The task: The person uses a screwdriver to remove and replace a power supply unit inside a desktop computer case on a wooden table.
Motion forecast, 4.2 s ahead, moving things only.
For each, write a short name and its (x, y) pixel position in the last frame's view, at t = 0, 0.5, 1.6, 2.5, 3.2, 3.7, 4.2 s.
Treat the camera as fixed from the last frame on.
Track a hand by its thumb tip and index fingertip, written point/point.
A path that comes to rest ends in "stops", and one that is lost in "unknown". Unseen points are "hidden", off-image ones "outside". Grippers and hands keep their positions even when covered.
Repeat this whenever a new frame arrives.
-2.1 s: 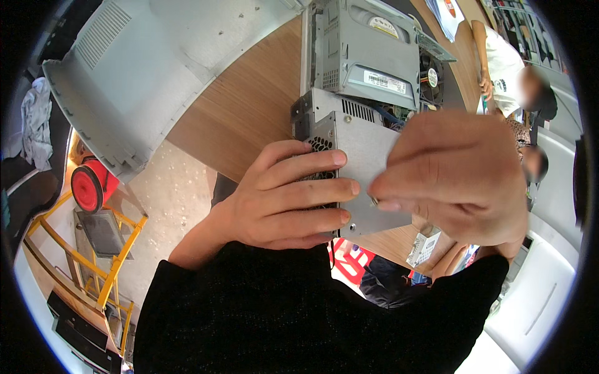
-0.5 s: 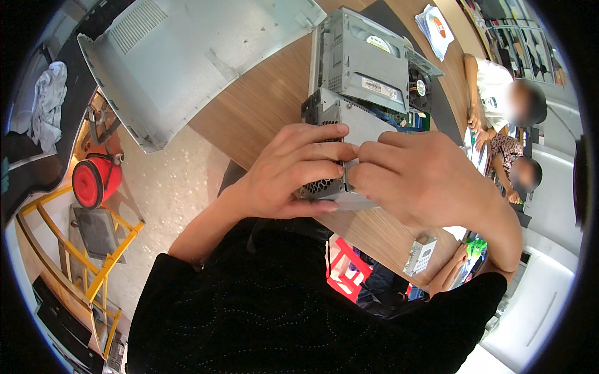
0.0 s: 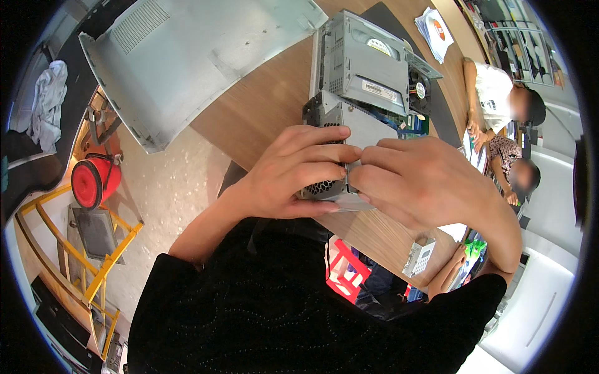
long screwdriver with plastic-wrapped handle: hidden (436, 138) (483, 140) (504, 139) (484, 142) (482, 138) (489, 112)
small metal screw: (347, 166) (353, 180) (388, 225) (408, 269) (413, 260) (409, 252) (397, 236)
gray metal power supply cover: (371, 142) (373, 155) (382, 167) stops
left hand: (334, 206)/(346, 174) (329, 201)/(341, 169) (337, 184)/(346, 167) (340, 187)/(348, 167) (336, 183)/(343, 165) (334, 181)/(341, 162) (331, 178)/(340, 158)
right hand: (372, 193)/(374, 181) (408, 149)/(419, 125) unknown

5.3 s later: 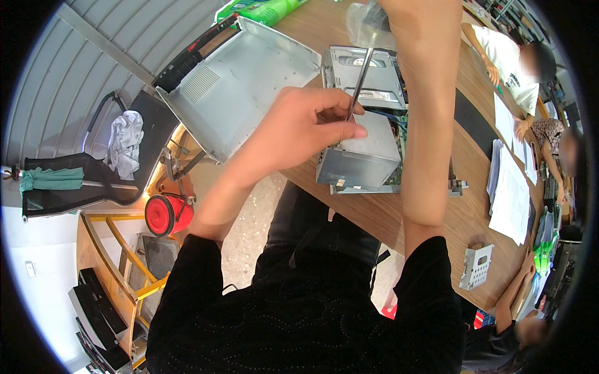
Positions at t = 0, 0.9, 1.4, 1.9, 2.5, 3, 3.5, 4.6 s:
long screwdriver with plastic-wrapped handle: (371, 50) (377, 54) (380, 44) (383, 40) (387, 44) (389, 44) (385, 51) (392, 41)
left hand: (353, 125)/(353, 118) (358, 122)/(373, 109) (359, 122)/(374, 102) (363, 110)/(379, 97) (365, 110)/(382, 95) (366, 110)/(382, 94) (367, 110)/(381, 90) (365, 107)/(389, 89)

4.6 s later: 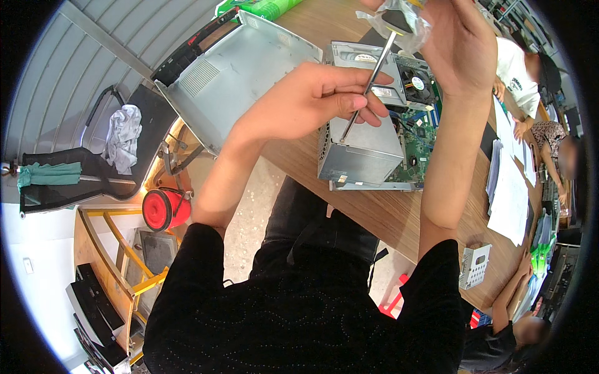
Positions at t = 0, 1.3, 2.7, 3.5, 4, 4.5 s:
long screwdriver with plastic-wrapped handle: (391, 37) (402, 42) (381, 38) (389, 36) (383, 41) (370, 21)
left hand: (363, 102)/(387, 85) (336, 86)/(345, 73) (335, 115)/(339, 100) (335, 113)/(340, 101) (336, 114)/(341, 100) (352, 79)/(354, 73)

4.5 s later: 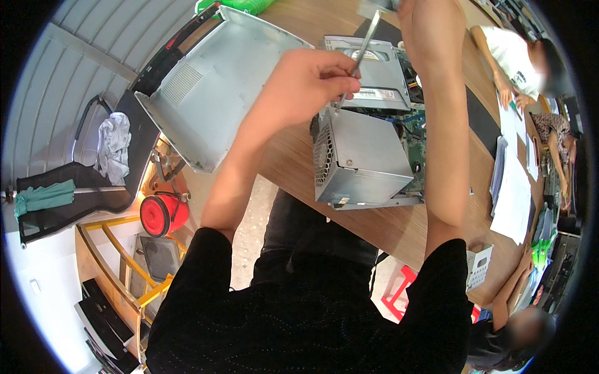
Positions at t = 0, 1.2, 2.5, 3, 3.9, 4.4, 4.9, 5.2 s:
long screwdriver with plastic-wrapped handle: (376, 16) (368, 22) (389, 23) (376, 29) (396, 29) (370, 28) (377, 30) (390, 30)
small metal screw: (337, 112) (341, 109) (341, 111) (339, 111) (342, 111) (344, 110) (341, 112) (370, 106)
left hand: (353, 84)/(355, 75) (362, 67)/(369, 56) (366, 78)/(371, 73) (355, 77)/(359, 71) (356, 97)/(361, 96) (344, 99)/(346, 97) stops
right hand: outside outside (359, 44)/(362, 49) (354, 50)/(365, 57) (369, 49)/(372, 44) (348, 53)/(355, 52) (354, 56)/(349, 43) (371, 44)/(369, 35)

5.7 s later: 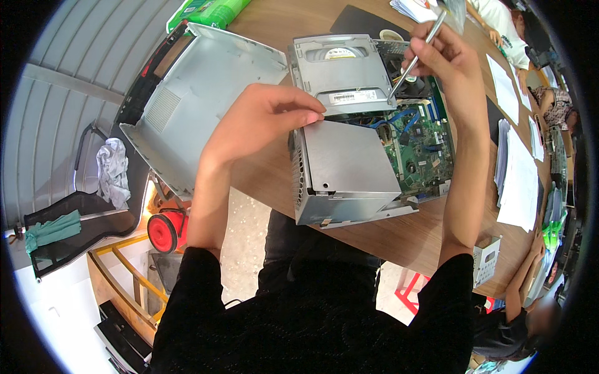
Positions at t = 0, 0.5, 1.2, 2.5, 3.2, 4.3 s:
long screwdriver with plastic-wrapped handle: (439, 21) (453, 34) (507, 76) (471, 80) (467, 79) (431, 85)
small metal screw: (389, 100) (356, 96) hidden hidden hidden hidden
left hand: (312, 118)/(319, 111) (342, 106)/(349, 87) (348, 86)/(354, 85) (223, 101)/(223, 98) (256, 83)/(256, 77) (301, 208)/(313, 192)
right hand: (412, 43)/(407, 39) (419, 41)/(411, 39) (504, 72)/(493, 53) (460, 81)/(452, 70) (459, 80)/(451, 67) (406, 121)/(383, 99)

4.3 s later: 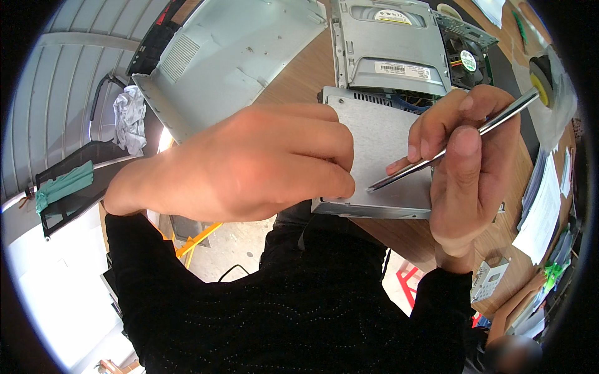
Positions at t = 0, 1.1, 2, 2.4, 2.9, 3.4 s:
long screwdriver with plastic-wrapped handle: (519, 105) (510, 87) (530, 124) (532, 115) (448, 50) outside
small metal screw: hidden (354, 190) (333, 204) (327, 211) (325, 215) (323, 228)
gray metal power supply cover: (384, 157) (384, 153) (376, 153) (373, 154) (374, 165) (374, 165)
left hand: (320, 201)/(337, 186) (329, 205)/(344, 197) (334, 203)/(342, 184) (336, 203)/(342, 182) (331, 198)/(337, 164) (349, 169)/(344, 154)
right hand: (479, 139)/(453, 95) (472, 119)/(441, 81) (463, 159)/(445, 116) (435, 170)/(437, 121) (343, 128)/(381, 100) (352, 108)/(350, 99)

